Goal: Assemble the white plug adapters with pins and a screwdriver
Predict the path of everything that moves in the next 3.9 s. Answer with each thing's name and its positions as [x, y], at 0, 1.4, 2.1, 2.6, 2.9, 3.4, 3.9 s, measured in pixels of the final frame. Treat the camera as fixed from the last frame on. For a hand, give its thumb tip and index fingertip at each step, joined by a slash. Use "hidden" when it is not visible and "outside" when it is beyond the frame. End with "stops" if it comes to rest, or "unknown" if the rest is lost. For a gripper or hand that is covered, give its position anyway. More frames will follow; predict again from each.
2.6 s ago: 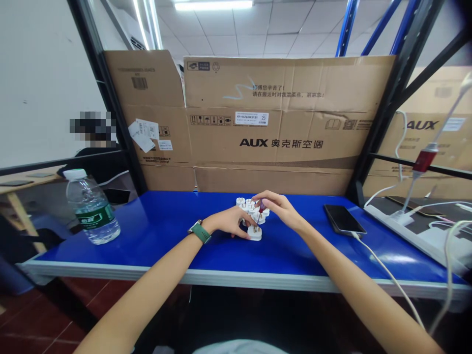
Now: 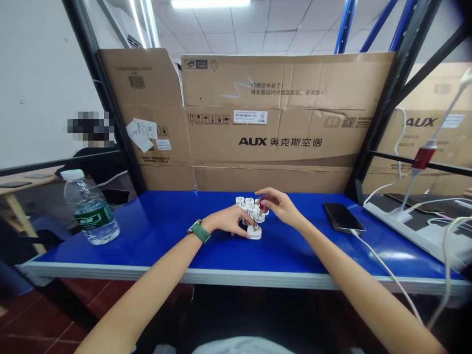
small red and purple screwdriver: [260, 206] [263, 208] [264, 219] [267, 204] [267, 206] [267, 208] [282, 199]
white plug body with pins: [254, 231] [252, 234] [252, 226] [248, 208] [247, 208] [245, 208] [225, 194]
white plug cover: hidden hidden hidden [255, 205] [257, 207] [256, 207] [277, 200]
left hand: [251, 239]/[257, 230] [246, 230]/[246, 229] [252, 230]/[251, 219] [255, 217]/[255, 203] [254, 217]/[254, 204] [254, 215]/[249, 205] [231, 196]/[228, 193]
right hand: [261, 202]/[256, 195] [261, 210]/[257, 212] [257, 231]/[254, 227] [255, 208]/[257, 202] [253, 215]/[252, 201] [254, 211]/[250, 202] [275, 201]/[276, 198]

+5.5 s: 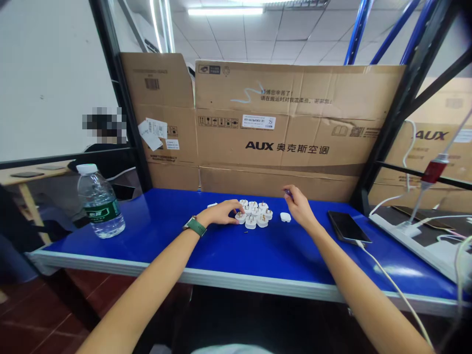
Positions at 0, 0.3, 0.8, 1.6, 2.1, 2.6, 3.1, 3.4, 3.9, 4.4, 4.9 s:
small red and purple screwdriver: [289, 194] [290, 188] [262, 207] [262, 215] [259, 218] [261, 216] stops
white plug body with pins: [240, 217] [234, 217] [254, 239] stops
left hand: [239, 224]/[244, 215] [236, 223]/[239, 212] [254, 257]/[260, 234] [256, 251]/[262, 229] [260, 251]/[257, 236] stops
right hand: [287, 195]/[282, 190] [286, 191]/[284, 187] [263, 198]/[264, 193] [265, 212]/[265, 209] [261, 214]/[257, 211] [260, 213]/[258, 211] [258, 217]/[259, 212] [262, 211]/[257, 207] stops

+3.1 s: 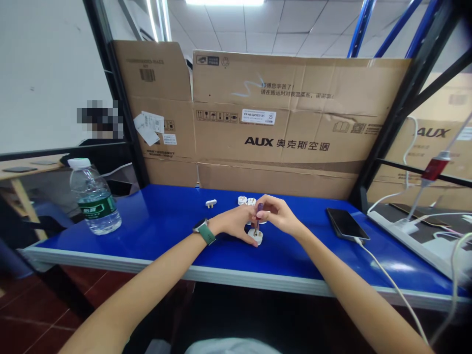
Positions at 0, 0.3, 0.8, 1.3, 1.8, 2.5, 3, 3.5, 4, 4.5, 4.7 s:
right hand: [257, 214]/[258, 209] [261, 208]/[256, 204] [261, 207]/[256, 204] [262, 207]/[258, 204] [262, 206]/[258, 206] [262, 207]/[258, 207] [262, 207]/[258, 208] [258, 211]/[252, 205] [262, 206]/[251, 200] [264, 204]/[252, 201] [263, 204]/[254, 194]

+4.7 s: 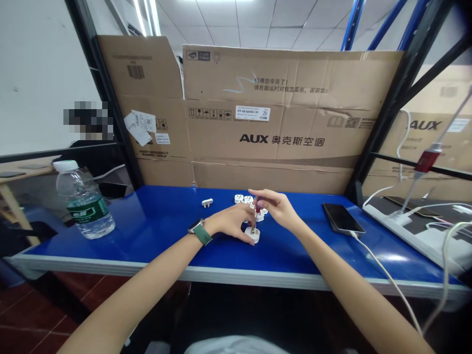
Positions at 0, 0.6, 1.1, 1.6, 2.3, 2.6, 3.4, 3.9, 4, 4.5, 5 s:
small red and purple screwdriver: [257, 209] [258, 206] [268, 197] [268, 196] [269, 196] [267, 201] [265, 216] [266, 206] [265, 204] [272, 200] hidden
white plug body with pins: [252, 235] [253, 235] [252, 235] [252, 235] [252, 235] [252, 235] [251, 219] [245, 206] [244, 205] [237, 201] [216, 201]
white plug cover: hidden hidden hidden hidden hidden hidden hidden [257, 206] [257, 203] [263, 201] [277, 223]
left hand: [254, 245]/[254, 232] [255, 245]/[254, 231] [255, 241]/[256, 226] [255, 227]/[255, 218] [244, 228]/[245, 227] [247, 224]/[243, 225] [246, 228]/[251, 209] [251, 215]/[250, 201] [251, 214]/[250, 199] [238, 206]/[239, 200] [219, 205]/[218, 204]
right hand: [258, 202]/[249, 192] [260, 200]/[252, 196] [270, 189]/[268, 186] [272, 187]/[271, 185] [271, 188]/[269, 185] [265, 203]/[262, 205] [259, 226]/[253, 217] [251, 209]/[249, 200] [251, 210]/[251, 200] [262, 202]/[263, 199] [270, 218]/[278, 216]

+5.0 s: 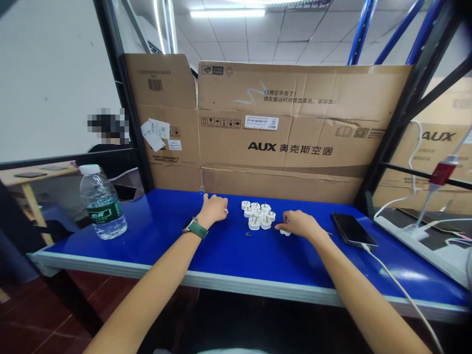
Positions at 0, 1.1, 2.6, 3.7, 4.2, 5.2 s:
small red and purple screwdriver: hidden [308, 198] [264, 218] [267, 215] [265, 215] [270, 212]
white plug body with pins: [254, 223] [258, 231] [260, 240] stops
left hand: [226, 211]/[225, 209] [259, 232]/[261, 227] [261, 249]/[264, 239] stops
right hand: [278, 226]/[286, 224] [314, 181]/[308, 194] [266, 206]/[264, 210] [271, 200]/[269, 207] [269, 202]/[262, 206] [275, 200]/[273, 208]

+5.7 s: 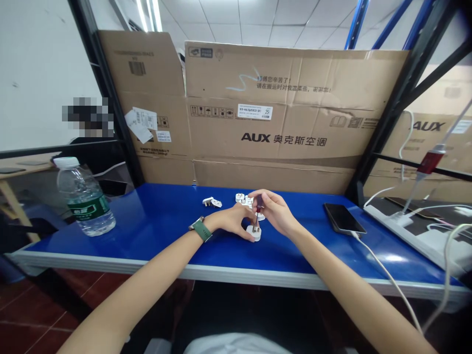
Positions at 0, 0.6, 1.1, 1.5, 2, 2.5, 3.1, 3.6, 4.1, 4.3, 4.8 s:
small red and purple screwdriver: [258, 207] [259, 206] [261, 204] [266, 204] [264, 207] [267, 203] [263, 209] [263, 208] [266, 204] [267, 202] [272, 203]
white plug body with pins: [254, 232] [254, 233] [254, 233] [254, 233] [255, 232] [255, 220] [247, 205] [245, 203] [245, 203] [245, 203] [241, 198]
white plug cover: hidden hidden hidden hidden hidden hidden [254, 209] [253, 207] [256, 202] [257, 202] [264, 204]
left hand: [255, 243]/[258, 230] [255, 243]/[259, 230] [255, 243]/[257, 231] [255, 243]/[257, 231] [255, 243]/[257, 231] [254, 228]/[259, 217] [257, 226]/[256, 200] [247, 201]/[249, 202] [258, 208]/[256, 200] [257, 208]/[255, 199] [247, 203]/[248, 196]
right hand: [263, 194]/[252, 197] [259, 197]/[259, 201] [258, 203]/[256, 196] [261, 200]/[265, 194] [261, 202]/[264, 195] [266, 203]/[262, 203] [251, 219]/[253, 203] [250, 214]/[253, 206] unknown

